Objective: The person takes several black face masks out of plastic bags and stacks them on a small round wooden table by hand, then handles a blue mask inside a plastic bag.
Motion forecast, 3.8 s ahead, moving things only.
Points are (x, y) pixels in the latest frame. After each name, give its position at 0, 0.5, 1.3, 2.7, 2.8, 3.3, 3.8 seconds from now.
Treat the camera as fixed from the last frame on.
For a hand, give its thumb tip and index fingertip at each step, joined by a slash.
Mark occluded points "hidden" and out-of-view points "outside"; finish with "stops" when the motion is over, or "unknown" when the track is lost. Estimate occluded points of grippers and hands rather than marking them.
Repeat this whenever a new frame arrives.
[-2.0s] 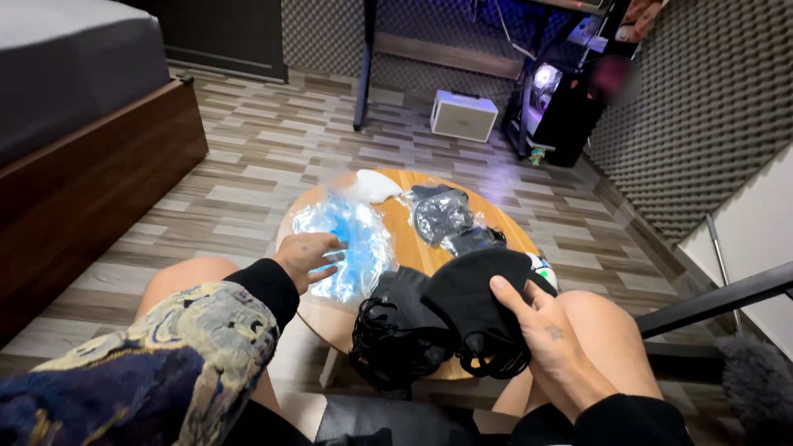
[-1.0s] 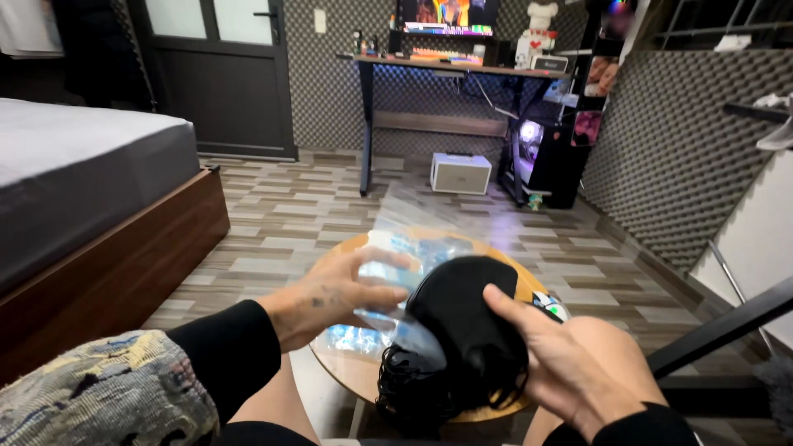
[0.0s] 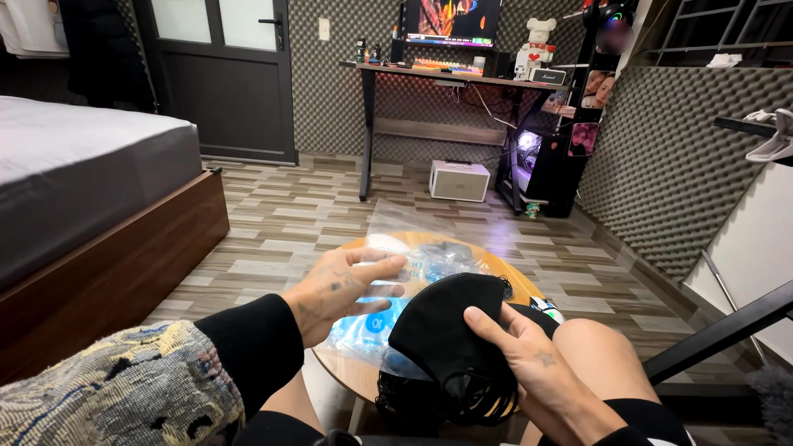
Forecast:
stack of black face masks: (451, 339) (507, 276) (463, 290) (462, 311) (458, 309) (450, 310) (408, 241)
clear plastic bag: (403, 275) (403, 325) (424, 348) (468, 309) (467, 306) (463, 307) (408, 229)
left hand: (405, 259)/(406, 264) (409, 288)/(401, 283) (433, 308)/(427, 303) (438, 279)/(442, 292) (438, 275)/(442, 288) (444, 279)/(443, 294) (390, 239)/(378, 244)
right hand: (468, 311)/(451, 297) (505, 252)/(506, 241) (455, 280)/(453, 266) (472, 284)/(505, 310) (470, 282)/(503, 299) (469, 273)/(461, 301) (552, 291)/(530, 297)

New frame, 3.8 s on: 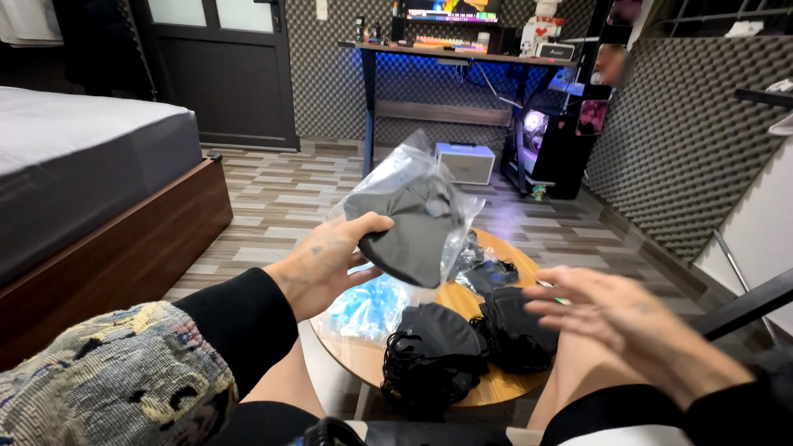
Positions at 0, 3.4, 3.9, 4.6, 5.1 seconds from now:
left hand: (390, 224)/(377, 230) (392, 258)/(393, 267) (389, 258)/(393, 267) (392, 264)/(391, 277) (361, 230)/(331, 266)
right hand: (559, 275)/(536, 281) outside outside unknown

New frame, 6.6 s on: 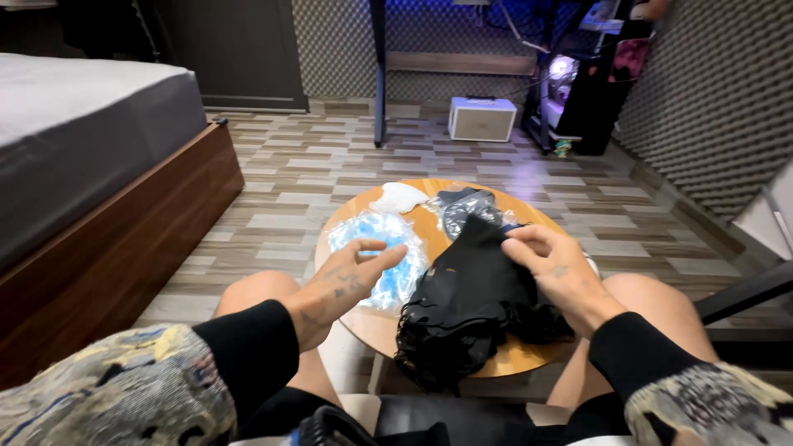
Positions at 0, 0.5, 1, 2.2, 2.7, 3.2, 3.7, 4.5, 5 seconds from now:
black face mask: (477, 273) (423, 285) (410, 271) (405, 267) (393, 263) hidden hidden hidden hidden
black face mask: hidden (452, 324) (452, 324) (501, 258) (436, 276) (414, 278) (431, 289) (391, 266) (378, 259)
left hand: (413, 246)/(382, 253) (417, 249)/(418, 263) (394, 246)/(411, 258) (398, 240)/(398, 251) (407, 190)/(406, 252) (426, 236)/(430, 249) (418, 211)/(426, 217) (407, 238)/(406, 261) (392, 238)/(398, 253)
right hand: (503, 245)/(505, 234) (480, 245)/(472, 251) (457, 298)/(469, 280) (527, 247)/(526, 243) (466, 248)/(461, 250) (442, 241)/(439, 248) (454, 238)/(446, 258) (471, 263)/(469, 281) (457, 324)/(466, 307)

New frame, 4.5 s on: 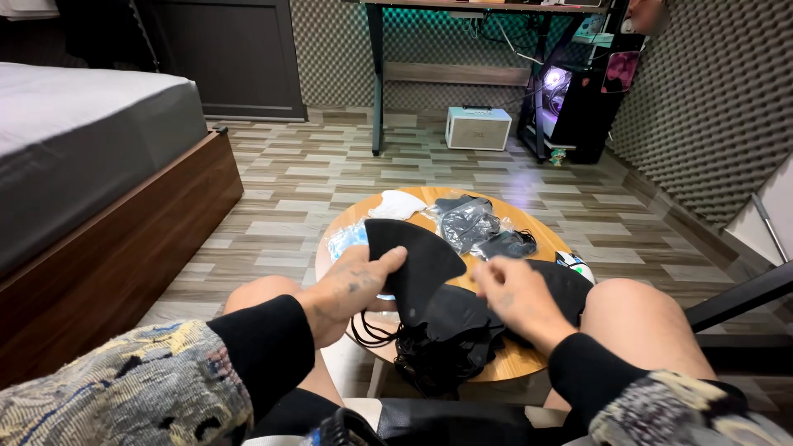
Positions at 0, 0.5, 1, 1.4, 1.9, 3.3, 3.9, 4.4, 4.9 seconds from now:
black face mask: (413, 263) (405, 254) (407, 255) (417, 258) (401, 252) hidden hidden hidden hidden
black face mask: (456, 320) (456, 320) (456, 320) (464, 314) (518, 276) (449, 275) (449, 272) (407, 248) (396, 239)
left hand: (412, 243)/(410, 266) (398, 243)/(403, 257) (401, 249)/(394, 264) (405, 246)/(399, 263) (390, 233)/(389, 252) (446, 228)/(444, 257) (424, 193)/(429, 218) (403, 251)/(407, 263) (390, 239)/(400, 251)
right hand: (473, 269)/(471, 286) (459, 329)/(468, 313) (475, 329)/(494, 310) (486, 316)/(500, 298) (550, 255)/(532, 263) (466, 234)/(458, 253) (471, 235)/(460, 249) (455, 277)/(453, 292) (462, 318)/(471, 316)

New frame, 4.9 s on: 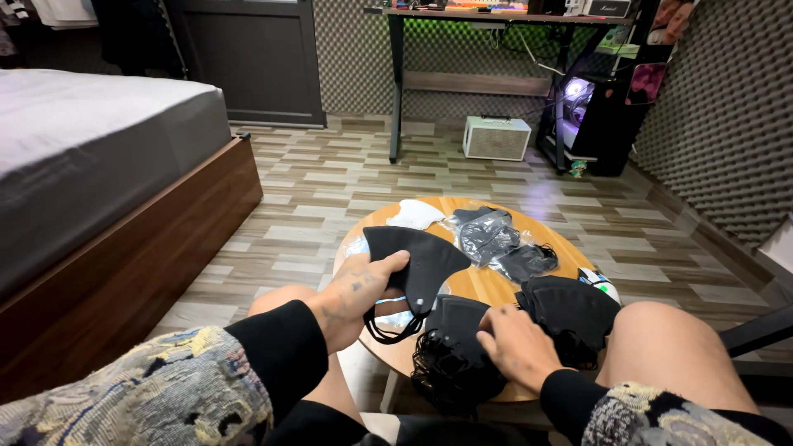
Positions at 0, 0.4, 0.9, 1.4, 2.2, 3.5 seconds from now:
black face mask: (461, 332) (461, 332) (494, 313) (465, 307) (470, 291) (468, 290)
left hand: (409, 255)/(418, 268) (413, 257)/(415, 267) (419, 251)/(416, 267) (447, 258)/(444, 280) (465, 246)/(466, 275) (434, 218)/(463, 250)
right hand: (478, 335)/(486, 334) (493, 341)/(505, 313) (524, 294)/(524, 288) (484, 276)/(484, 277) (482, 246)/(477, 251) (475, 239)/(474, 271)

